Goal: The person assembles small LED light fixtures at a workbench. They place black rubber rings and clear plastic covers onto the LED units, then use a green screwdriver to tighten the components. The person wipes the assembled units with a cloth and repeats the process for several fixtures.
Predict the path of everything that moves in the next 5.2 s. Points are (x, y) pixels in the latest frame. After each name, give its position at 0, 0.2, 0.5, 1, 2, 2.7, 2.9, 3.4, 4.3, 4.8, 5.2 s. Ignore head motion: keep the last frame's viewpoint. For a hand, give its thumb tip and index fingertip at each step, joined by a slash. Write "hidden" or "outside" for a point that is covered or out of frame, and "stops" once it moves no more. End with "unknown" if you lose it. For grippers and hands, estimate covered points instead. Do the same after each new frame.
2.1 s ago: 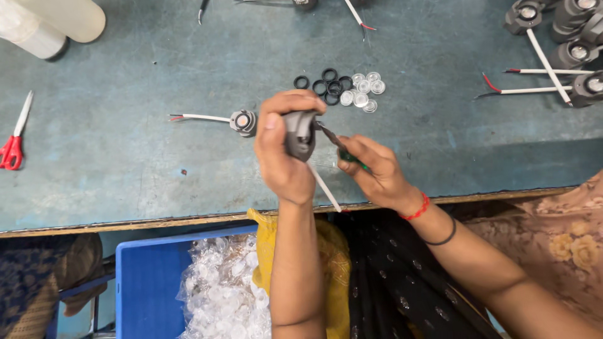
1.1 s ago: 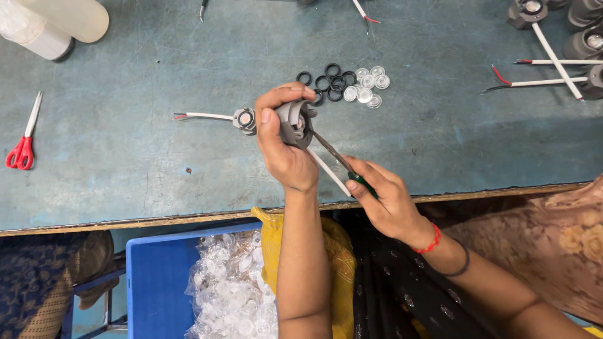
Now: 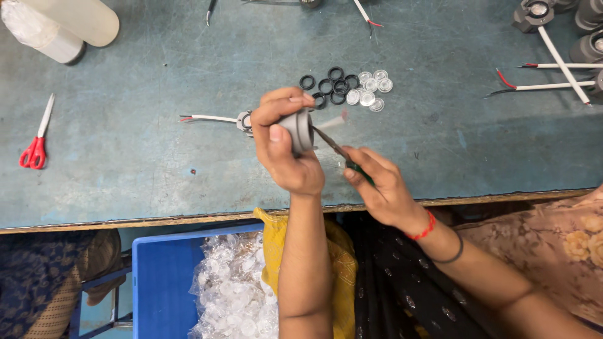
gray LED fixture with white cable: (298, 132) (310, 126) (291, 132) (291, 133) (280, 133) (294, 138) (278, 135) (284, 139) (349, 127) (359, 127) (359, 129)
green-handled screwdriver: (347, 160) (347, 151) (347, 153) (348, 166) (350, 170) (349, 162) (352, 167) (354, 176) (452, 114) stops
black rubber ring: hidden hidden (296, 132) (297, 133) (284, 133) (303, 138) (282, 134) (292, 138) (351, 127) (364, 127) (364, 128)
left hand: (275, 132)/(294, 110) (297, 119)/(313, 102) (264, 129)/(282, 110) (262, 130)/(280, 111) (247, 134)/(265, 113) (267, 138)/(287, 116) (241, 137)/(264, 116) (251, 139)/(276, 121) (328, 99)/(352, 109) (343, 96)/(364, 116) (342, 95)/(364, 116)
right hand: (347, 172)/(341, 149) (344, 161)/(338, 139) (347, 167)/(341, 145) (351, 177)/(344, 156) (352, 181)/(344, 160) (351, 175)/(342, 154) (354, 179)/(344, 158) (355, 188)/(345, 164) (379, 137)/(377, 122) (369, 139)/(369, 130) (366, 142)/(361, 121)

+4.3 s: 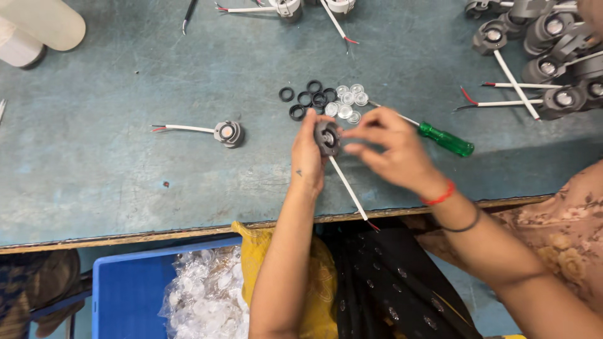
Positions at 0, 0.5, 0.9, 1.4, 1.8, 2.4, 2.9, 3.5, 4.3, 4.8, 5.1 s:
gray LED fixture with white cable: (327, 138) (336, 139) (336, 140) (335, 136) (335, 135) (338, 135) (335, 137) (333, 134) (331, 138) (322, 131) (316, 127)
black rubber ring: (329, 138) (339, 139) (340, 140) (336, 138) (334, 136) (336, 136) (337, 138) (334, 135) (357, 132) (364, 138) (364, 138)
left hand: (306, 111)/(329, 121) (321, 108)/(341, 128) (320, 107)/(341, 128) (315, 105)/(337, 125) (315, 104)/(338, 124) (317, 103)/(340, 124) (313, 105)/(339, 124) (309, 104)/(336, 124) (320, 105)/(335, 124) (346, 119)/(333, 118) (293, 96)/(321, 112)
right hand: (356, 148)/(354, 134) (346, 151)/(346, 142) (344, 153)/(339, 133) (342, 153)/(337, 132) (345, 146)/(344, 136) (347, 144)/(346, 131) (345, 144)/(336, 129) (347, 142)/(342, 136) (366, 144)/(363, 136) (364, 128)/(362, 120) (339, 140)/(334, 129)

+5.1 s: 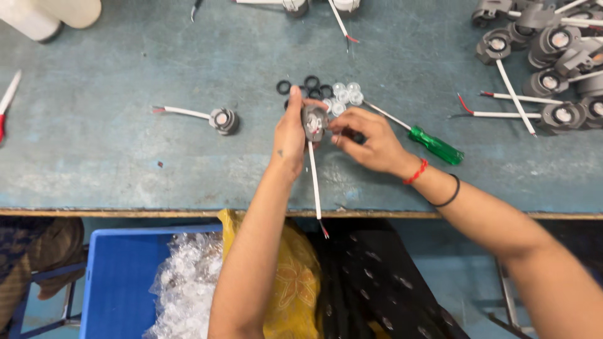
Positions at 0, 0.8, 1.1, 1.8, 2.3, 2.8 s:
gray LED fixture with white cable: (314, 123) (320, 151) (324, 154) (321, 151) (319, 151) (325, 145)
left hand: (294, 90)/(321, 109) (302, 124)/(328, 137) (309, 122)/(331, 140) (307, 120)/(331, 138) (303, 120)/(328, 138) (317, 119)/(331, 131)
right hand: (335, 138)/(330, 127) (328, 175)/(334, 166) (334, 155)/(332, 138) (331, 165)/(326, 150) (331, 165)/(328, 153) (340, 154)/(336, 140)

